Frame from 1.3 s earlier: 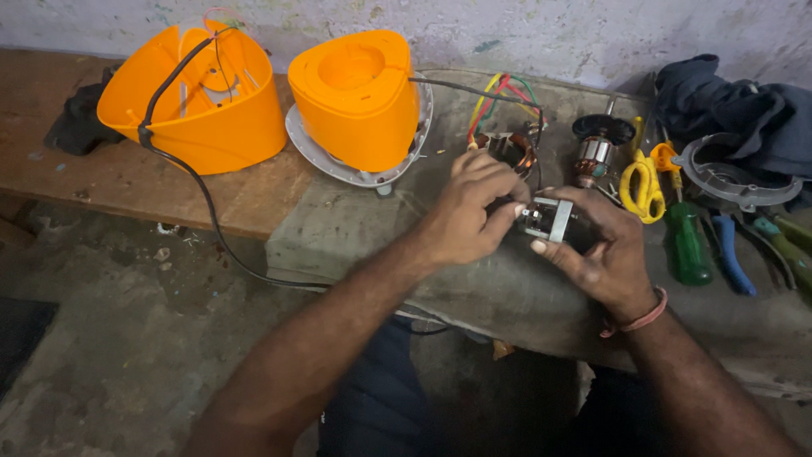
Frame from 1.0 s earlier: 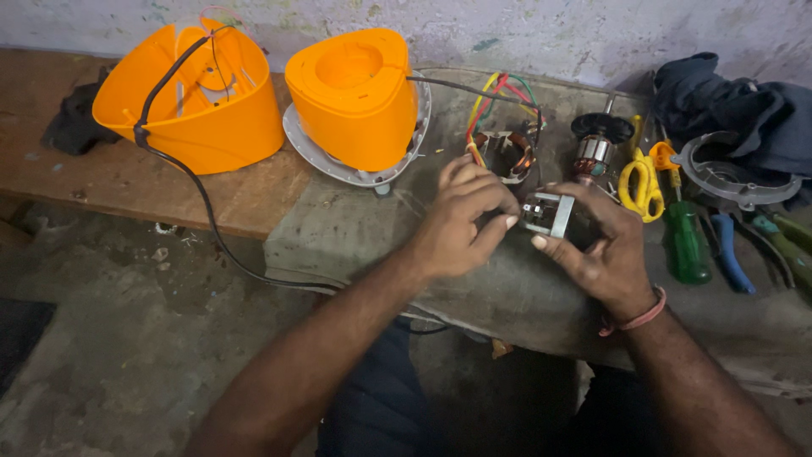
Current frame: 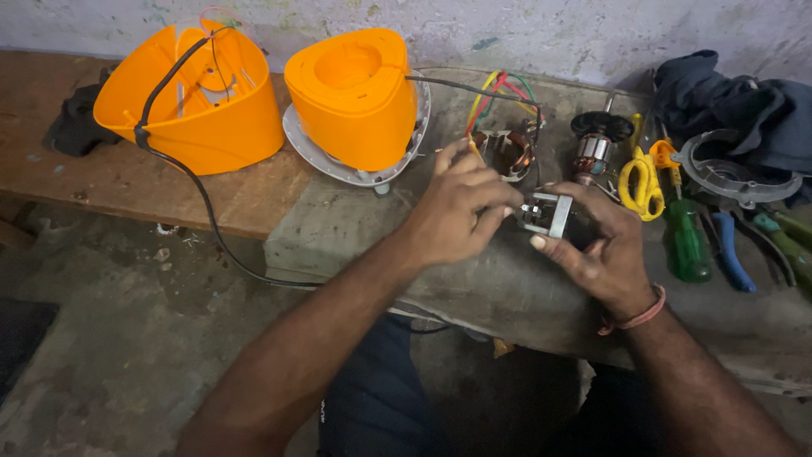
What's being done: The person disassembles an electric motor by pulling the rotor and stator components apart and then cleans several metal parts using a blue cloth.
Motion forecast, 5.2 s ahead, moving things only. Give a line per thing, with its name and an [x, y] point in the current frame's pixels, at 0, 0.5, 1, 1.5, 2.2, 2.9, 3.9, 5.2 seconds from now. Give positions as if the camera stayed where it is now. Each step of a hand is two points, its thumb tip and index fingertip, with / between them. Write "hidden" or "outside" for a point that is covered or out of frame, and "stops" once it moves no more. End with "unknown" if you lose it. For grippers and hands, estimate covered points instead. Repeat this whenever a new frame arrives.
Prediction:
silver metal motor bracket: [549, 213] [548, 213] [549, 213] [547, 213] [538, 223] [549, 214] [549, 212] [516, 210]
thin bent wire pin: hidden hidden hidden [510, 219] [472, 195] [428, 169] [414, 154] [431, 164]
left hand: [502, 211]/[515, 205] [510, 217]/[511, 204] [499, 217]/[512, 209] [497, 232]/[503, 220] [510, 217]/[504, 210] [422, 182]/[422, 171] [392, 147]/[398, 147] [506, 221]/[496, 189]
right hand: [532, 242]/[548, 194] [531, 244]/[547, 194] [533, 245]/[547, 196] [531, 243]/[548, 195] [526, 249]/[539, 200] [534, 241]/[551, 191] [536, 241]/[550, 192] [525, 248]/[566, 180]

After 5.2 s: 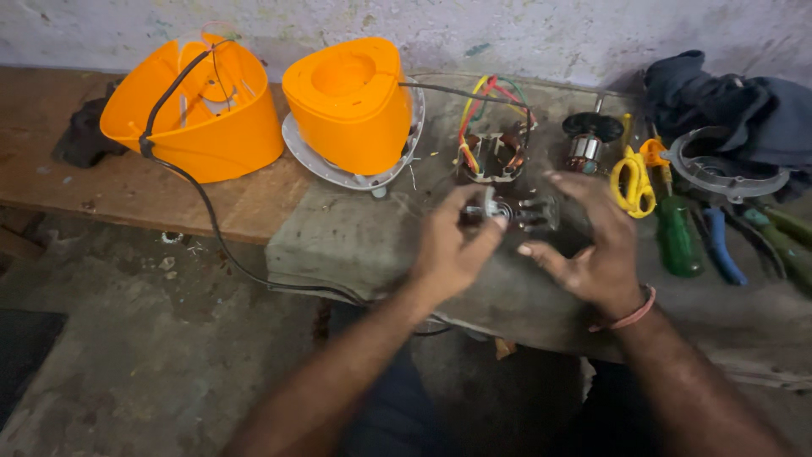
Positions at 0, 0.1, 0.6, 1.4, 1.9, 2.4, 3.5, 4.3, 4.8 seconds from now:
silver metal motor bracket: [510, 211] [504, 205] [515, 206] [498, 188] [502, 183] [503, 179] [514, 182] stops
left hand: [500, 222]/[490, 190] [480, 206]/[484, 185] [483, 207]/[481, 175] [514, 231]/[493, 196] [511, 213]/[496, 193] [510, 210]/[499, 182] [520, 213]/[507, 181] [520, 214]/[512, 183] [518, 212]/[504, 178]
right hand: [519, 248]/[556, 180] [525, 243]/[570, 168] [537, 225]/[551, 184] [527, 207]/[526, 173] [524, 200]/[531, 187] [543, 177]/[550, 167] [541, 196]/[546, 188] [546, 181]/[553, 177] [532, 192]/[540, 189]

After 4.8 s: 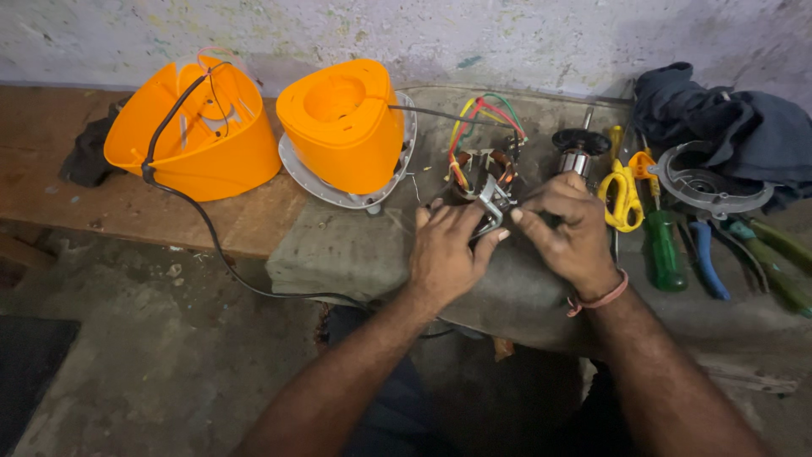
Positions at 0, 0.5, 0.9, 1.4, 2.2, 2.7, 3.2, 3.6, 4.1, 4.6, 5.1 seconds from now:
silver metal motor bracket: [494, 203] [497, 208] [490, 206] [481, 203] [477, 207] [471, 207] [465, 208] [463, 211] [469, 212] [489, 208] [518, 181]
dark blue cloth: [727, 123] [727, 123] [727, 123] [727, 123] [751, 131] [757, 134] [727, 116] [757, 124] outside [681, 231] [628, 248]
left hand: [502, 234]/[487, 201] [505, 238]/[494, 211] [501, 235]/[487, 214] [497, 233]/[480, 218] [494, 236]/[477, 215] [493, 237]/[473, 218] [493, 245]/[472, 219] [491, 249]/[468, 219] [492, 250]/[475, 226] [470, 188]/[502, 197] [515, 163]/[534, 164]
right hand: [515, 215]/[522, 211] [540, 193]/[541, 188] [544, 198]/[550, 189] [597, 213]/[605, 209] [632, 158]/[619, 143] [641, 149]/[619, 127] [761, 132]/[777, 117] unknown

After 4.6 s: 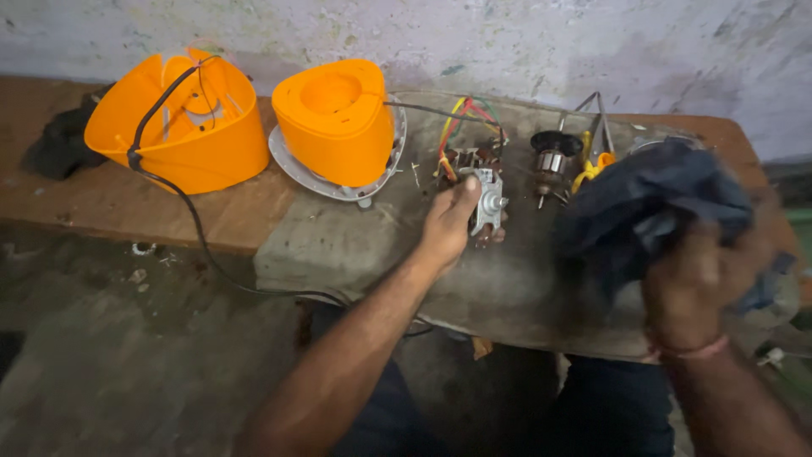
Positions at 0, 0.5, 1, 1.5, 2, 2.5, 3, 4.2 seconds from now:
silver metal motor bracket: [486, 201] [512, 177] [509, 171] [509, 167] [508, 183] [517, 181] [528, 197] [496, 178]
dark blue cloth: [660, 213] [614, 232] [652, 229] [670, 217] [660, 225] [622, 230] [617, 228] [691, 169]
left hand: [470, 181]/[496, 191] [510, 159]/[526, 161] [505, 161]/[528, 155] [513, 154]/[528, 148] [527, 206]/[525, 190] [534, 210]/[532, 187] [541, 219]/[542, 192] [448, 144]/[494, 142]
right hand: [700, 211]/[717, 182] [632, 228]/[634, 209] [700, 238]/[707, 227] [743, 214]/[737, 184] [727, 225]/[710, 215] [630, 256]/[633, 221] [600, 253]/[618, 209] [629, 219]/[674, 181]

